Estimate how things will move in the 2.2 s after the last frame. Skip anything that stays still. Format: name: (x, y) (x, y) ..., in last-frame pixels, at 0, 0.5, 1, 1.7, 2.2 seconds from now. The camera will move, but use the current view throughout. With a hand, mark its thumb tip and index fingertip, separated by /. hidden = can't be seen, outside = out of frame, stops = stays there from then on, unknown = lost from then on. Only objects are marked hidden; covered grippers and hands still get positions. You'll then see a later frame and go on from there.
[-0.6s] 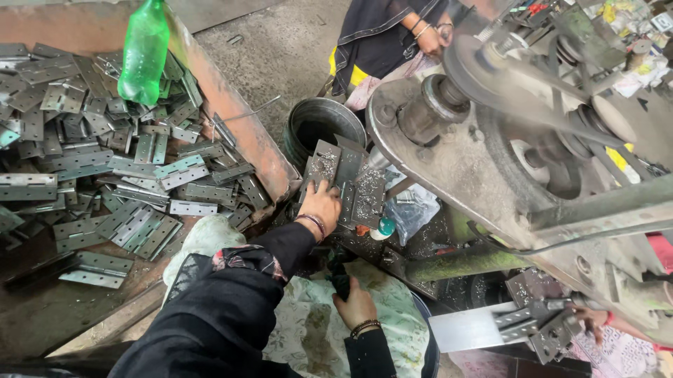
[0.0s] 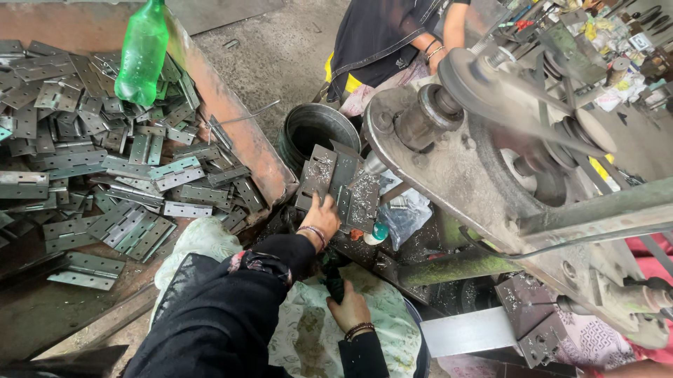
metal hinge: (339, 205) (331, 206) (346, 214) (333, 196) (337, 191)
dark drill press lever handle: (334, 285) (332, 276) (330, 279) (329, 282) (322, 291)
left hand: (330, 225)/(330, 216) (333, 215)/(327, 212) (318, 203)/(321, 185) (332, 221)/(329, 214) (331, 218)/(330, 209)
right hand: (328, 300)/(345, 281) (332, 282)/(350, 267) (363, 229)/(376, 219) (328, 295)/(345, 269) (315, 305)/(334, 287)

